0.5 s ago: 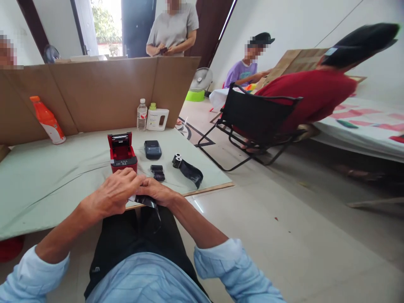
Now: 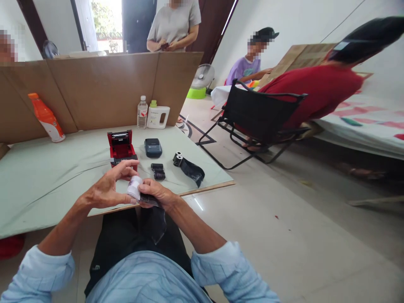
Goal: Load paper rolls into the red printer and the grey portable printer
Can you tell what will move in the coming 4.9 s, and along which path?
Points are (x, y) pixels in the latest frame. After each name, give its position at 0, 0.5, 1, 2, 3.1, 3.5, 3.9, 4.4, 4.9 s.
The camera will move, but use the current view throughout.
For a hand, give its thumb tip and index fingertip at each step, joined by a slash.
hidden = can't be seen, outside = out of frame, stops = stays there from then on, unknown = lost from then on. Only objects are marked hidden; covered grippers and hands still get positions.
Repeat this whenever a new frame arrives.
white paper roll: (134, 188) (139, 184) (139, 182) (136, 185) (140, 181) (139, 184) (128, 187) (130, 192) (133, 195)
black plastic wrapper: (153, 218) (156, 218) (154, 218) (153, 216) (146, 224) (145, 201) (142, 195) (143, 205) (149, 216)
left hand: (138, 203)/(144, 166) (138, 195)/(140, 161) (139, 191)/(139, 161) (136, 197)/(142, 163) (140, 188)/(137, 167) (129, 189)/(127, 172) (134, 197)/(129, 177) (133, 209)/(132, 182) (132, 210)/(138, 180)
right hand: (138, 185)/(136, 194) (144, 178)/(138, 189) (145, 176)/(136, 187) (140, 180)/(138, 192) (145, 177)/(137, 190) (134, 189)/(134, 187) (131, 194)/(126, 183) (139, 186)/(131, 184) (136, 195)/(132, 201)

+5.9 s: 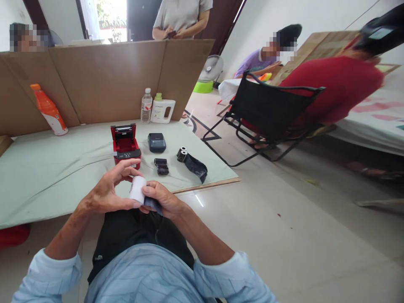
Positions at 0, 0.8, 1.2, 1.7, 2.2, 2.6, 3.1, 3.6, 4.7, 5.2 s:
white paper roll: (138, 190) (138, 187) (139, 190) (138, 188) (142, 186) (141, 187) (147, 181) (148, 179) (148, 183) (147, 196)
black plastic wrapper: (153, 209) (154, 207) (157, 209) (155, 207) (154, 208) (155, 208) (158, 215) (157, 224) (157, 211) (155, 223)
left hand: (140, 206)/(144, 163) (141, 202)/(149, 165) (142, 205)/(150, 170) (144, 207)/(148, 171) (145, 203)/(144, 165) (145, 204)/(147, 168) (151, 200)/(151, 159) (148, 191)/(142, 164) (147, 197)/(142, 176) (144, 205)/(141, 194)
right hand: (141, 187)/(137, 197) (144, 184)/(140, 196) (142, 186)/(142, 196) (142, 187)/(140, 196) (148, 183)/(139, 194) (147, 184)/(139, 194) (154, 176)/(141, 187) (152, 173)/(144, 187) (155, 182)/(148, 195) (150, 193)/(151, 191)

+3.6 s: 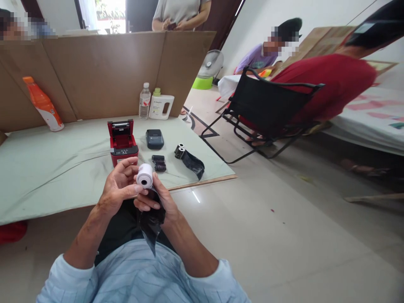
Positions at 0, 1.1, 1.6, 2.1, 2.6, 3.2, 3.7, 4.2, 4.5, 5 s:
white paper roll: (145, 176) (144, 180) (143, 193) (139, 199) stops
black plastic wrapper: (152, 221) (153, 208) (151, 219) (146, 225) (148, 223) (150, 222) (151, 227) (151, 225) (153, 223) (153, 216)
left hand: (143, 188)/(139, 160) (143, 194)/(138, 173) (140, 202)/(138, 191) (134, 209)/(134, 200) (130, 210)/(130, 202) (132, 214)/(129, 204) (134, 212)/(133, 204) (135, 213)/(133, 185) (137, 213)/(138, 184) (136, 213)/(144, 179)
right hand: (149, 170)/(140, 184) (151, 178)/(144, 192) (146, 190)/(148, 187) (144, 197)/(144, 200) (147, 195)/(148, 202) (147, 195)/(148, 197) (144, 196)/(139, 194) (140, 193)/(134, 199) (140, 192)/(137, 204) (142, 189)/(137, 204)

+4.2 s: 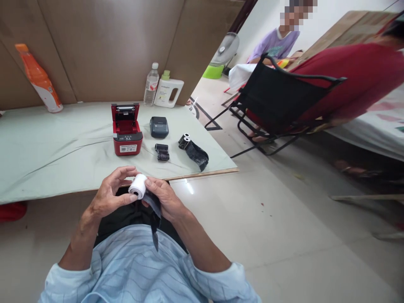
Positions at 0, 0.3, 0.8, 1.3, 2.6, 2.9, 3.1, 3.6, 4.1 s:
black plastic wrapper: (153, 210) (155, 209) (156, 202) (158, 210) (160, 207) (157, 209) (160, 208) (160, 209) (168, 213)
left hand: (137, 198)/(136, 171) (139, 199)/(141, 171) (139, 199)/(147, 166) (143, 191)/(144, 163) (144, 201)/(149, 164) (141, 200)/(156, 176) (143, 205)/(147, 164) (143, 204)/(148, 164) (135, 205)/(146, 166)
right hand: (144, 179)/(136, 185) (143, 178)/(138, 190) (146, 175)/(139, 190) (153, 172)/(140, 183) (146, 184)/(141, 190) (142, 189)/(139, 190) (149, 186)/(141, 193) (149, 188)/(141, 193) (149, 202)/(142, 198)

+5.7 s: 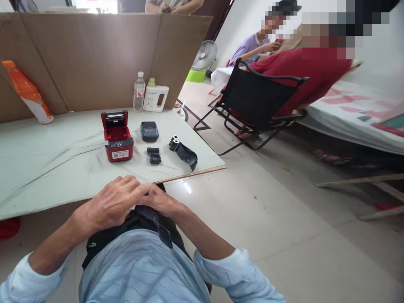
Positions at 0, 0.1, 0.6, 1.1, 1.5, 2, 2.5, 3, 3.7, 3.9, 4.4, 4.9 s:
white paper roll: (133, 205) (136, 196) (133, 194) (135, 186) (145, 185) (141, 188) (134, 190) (127, 187) (128, 199) (127, 203) (128, 207) (130, 208)
black plastic wrapper: (155, 222) (153, 216) (151, 213) (153, 201) (157, 200) (155, 205) (152, 208) (143, 204) (149, 218) (149, 224) stops
left hand: (131, 204)/(153, 190) (135, 209)/(152, 183) (131, 203)/(141, 178) unknown
right hand: (132, 204)/(135, 201) (136, 198)/(135, 201) (132, 196)/(131, 197) (134, 186)/(137, 190) (151, 181)/(141, 192) (148, 188)/(137, 198) (141, 194)/(130, 195) (135, 191)/(125, 194) (137, 207)/(133, 207) (139, 212)/(135, 213) (139, 208)/(144, 219) (138, 205)/(151, 217)

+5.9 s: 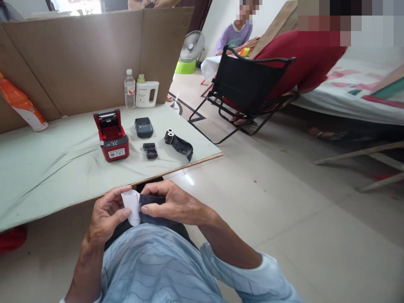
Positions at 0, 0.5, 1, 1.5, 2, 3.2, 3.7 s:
black plastic wrapper: (152, 207) (157, 213) (160, 218) (160, 216) (160, 214) (160, 214) (154, 213)
left hand: (131, 210)/(131, 189) (141, 237)/(132, 189) (138, 223)/(136, 198) (138, 220)/(140, 200) (136, 219)/(140, 198) (136, 218)/(141, 197) (132, 212)/(144, 192)
right hand: (140, 211)/(142, 209) (141, 202)/(147, 205) (141, 204)/(146, 207) (143, 201)/(147, 207) (144, 207)/(147, 208) (143, 215)/(152, 211) (135, 211)/(133, 208)

